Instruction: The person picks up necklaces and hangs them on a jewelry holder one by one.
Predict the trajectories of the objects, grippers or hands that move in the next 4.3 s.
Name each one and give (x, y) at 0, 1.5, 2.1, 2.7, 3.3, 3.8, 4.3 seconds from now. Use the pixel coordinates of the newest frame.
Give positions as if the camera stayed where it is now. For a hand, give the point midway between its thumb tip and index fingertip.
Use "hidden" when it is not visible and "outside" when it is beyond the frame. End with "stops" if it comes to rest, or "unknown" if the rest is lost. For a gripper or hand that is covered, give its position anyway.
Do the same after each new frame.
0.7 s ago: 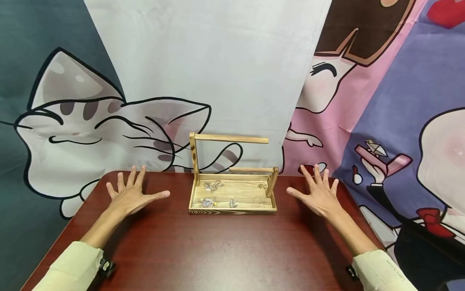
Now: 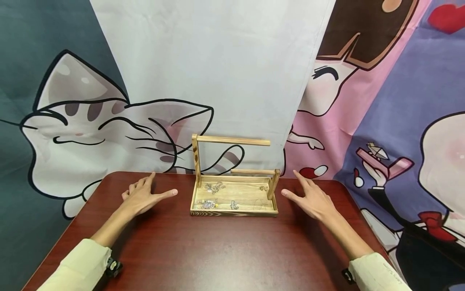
left hand: (162, 181) (193, 191) stops
right hand: (289, 180) (258, 195) (249, 197) (242, 201) (238, 206) (230, 209) (231, 210)

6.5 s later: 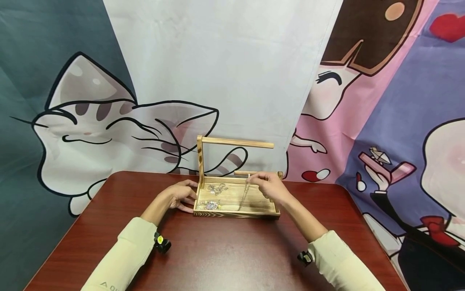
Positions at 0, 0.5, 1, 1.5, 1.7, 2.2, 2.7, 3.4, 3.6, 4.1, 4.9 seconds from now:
short silver chain necklace: (244, 194) (249, 189) (253, 180) (261, 171) (263, 166) (270, 157) (275, 148) (274, 149) (273, 150) (270, 152) (260, 157)
right hand: (247, 182) (252, 173) (256, 164) (263, 154) (265, 149) (272, 139) (280, 127) (278, 127) (276, 130) (272, 130) (264, 136)

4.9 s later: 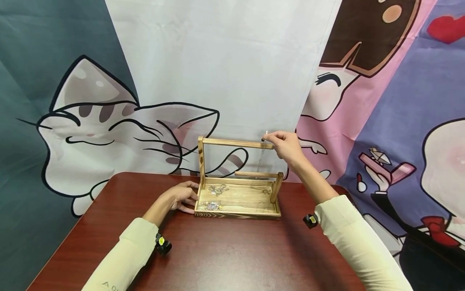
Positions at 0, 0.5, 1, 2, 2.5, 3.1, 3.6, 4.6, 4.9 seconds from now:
short silver chain necklace: (260, 158) (255, 159) (245, 162) (229, 163) (222, 164) (216, 165) (213, 166) (208, 164) (209, 160)
right hand: (264, 137) (257, 140) (246, 141) (228, 145) (220, 146) (214, 147) (208, 148) (204, 153) (204, 160)

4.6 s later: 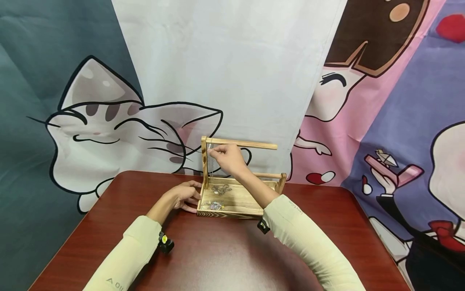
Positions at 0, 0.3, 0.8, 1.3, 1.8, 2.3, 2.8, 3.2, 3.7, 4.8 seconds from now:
silver chain necklace with charm: (221, 189) (221, 189) (221, 189) (221, 189) (221, 189) (219, 190) (222, 190) (227, 192) (236, 194) (236, 194)
right hand: (207, 153) (208, 159) (207, 174) (208, 183) (212, 189) (215, 193) (219, 199) (225, 201) (234, 203) (238, 198)

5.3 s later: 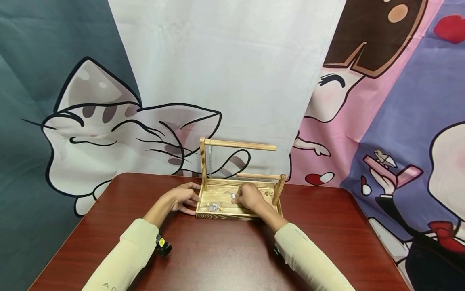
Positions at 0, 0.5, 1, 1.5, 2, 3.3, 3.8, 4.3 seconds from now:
silver chain necklace with charm: (234, 196) (233, 196) (234, 195) (235, 195) (236, 196) (241, 192) (245, 188) (247, 182)
right hand: (234, 202) (237, 203) (235, 198) (235, 192) (236, 192) (242, 179) (248, 170) (256, 164)

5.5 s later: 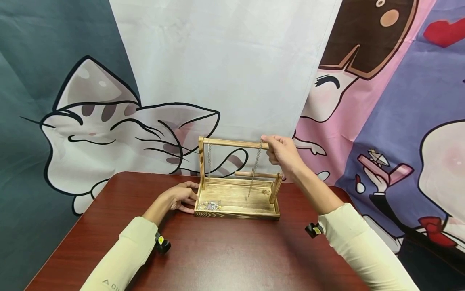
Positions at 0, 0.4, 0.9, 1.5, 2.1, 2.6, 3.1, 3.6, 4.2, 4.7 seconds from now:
silver chain necklace with charm: (255, 167) (260, 161) (265, 154) (272, 146) (277, 138) (277, 146) (272, 155) (268, 156) (259, 158) (253, 159)
right hand: (267, 143) (268, 135) (277, 126) (284, 113) (287, 101) (285, 115) (279, 128) (274, 128) (265, 131) (257, 132)

